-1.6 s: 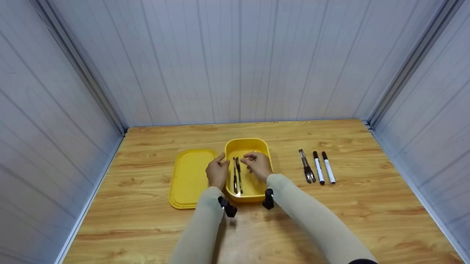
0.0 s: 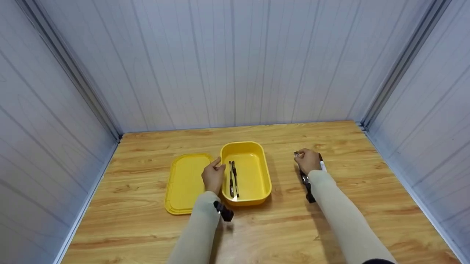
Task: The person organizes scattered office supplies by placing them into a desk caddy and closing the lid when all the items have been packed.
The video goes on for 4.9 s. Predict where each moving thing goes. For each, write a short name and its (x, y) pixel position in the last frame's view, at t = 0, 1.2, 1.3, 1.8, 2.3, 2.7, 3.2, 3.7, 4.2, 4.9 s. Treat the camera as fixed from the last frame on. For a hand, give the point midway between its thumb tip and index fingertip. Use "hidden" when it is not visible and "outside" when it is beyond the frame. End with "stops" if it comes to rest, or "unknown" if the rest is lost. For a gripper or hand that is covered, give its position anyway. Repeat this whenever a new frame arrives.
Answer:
clear pen with black grip: (301, 169) (294, 168) (294, 167) (293, 166) (294, 164) (294, 164) (287, 163) (284, 163) (279, 163) (271, 164)
right hand: (294, 153) (291, 161) (291, 161) (289, 159) (290, 156) (289, 156) (283, 154) (280, 154) (275, 153) (266, 153)

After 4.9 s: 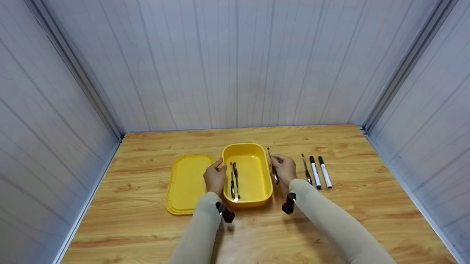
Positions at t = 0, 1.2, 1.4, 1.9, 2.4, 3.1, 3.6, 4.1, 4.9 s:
clear pen with black grip: (273, 166) (263, 166) (261, 167) (257, 166) (254, 167) (249, 169) (245, 173) (244, 178) (242, 180)
right hand: (268, 155) (257, 156) (255, 156) (253, 156) (251, 159) (246, 160) (241, 165) (240, 171) (236, 176)

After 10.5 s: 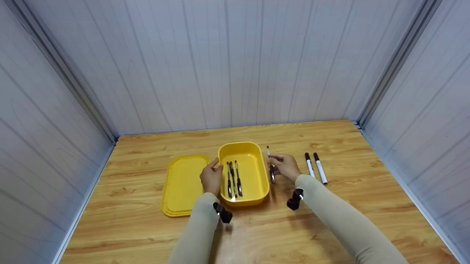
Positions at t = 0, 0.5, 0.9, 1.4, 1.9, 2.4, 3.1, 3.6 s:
clear pen with black grip: (271, 165) (263, 167) (256, 168) (250, 169) (245, 174) (244, 177) stops
right hand: (266, 156) (258, 158) (252, 158) (246, 161) (241, 166) (240, 175) (239, 167) (256, 150)

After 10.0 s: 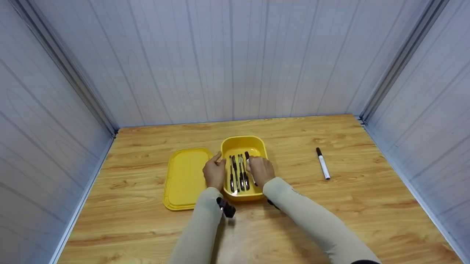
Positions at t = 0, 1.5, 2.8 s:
right hand: (251, 164) (243, 163) (286, 149)

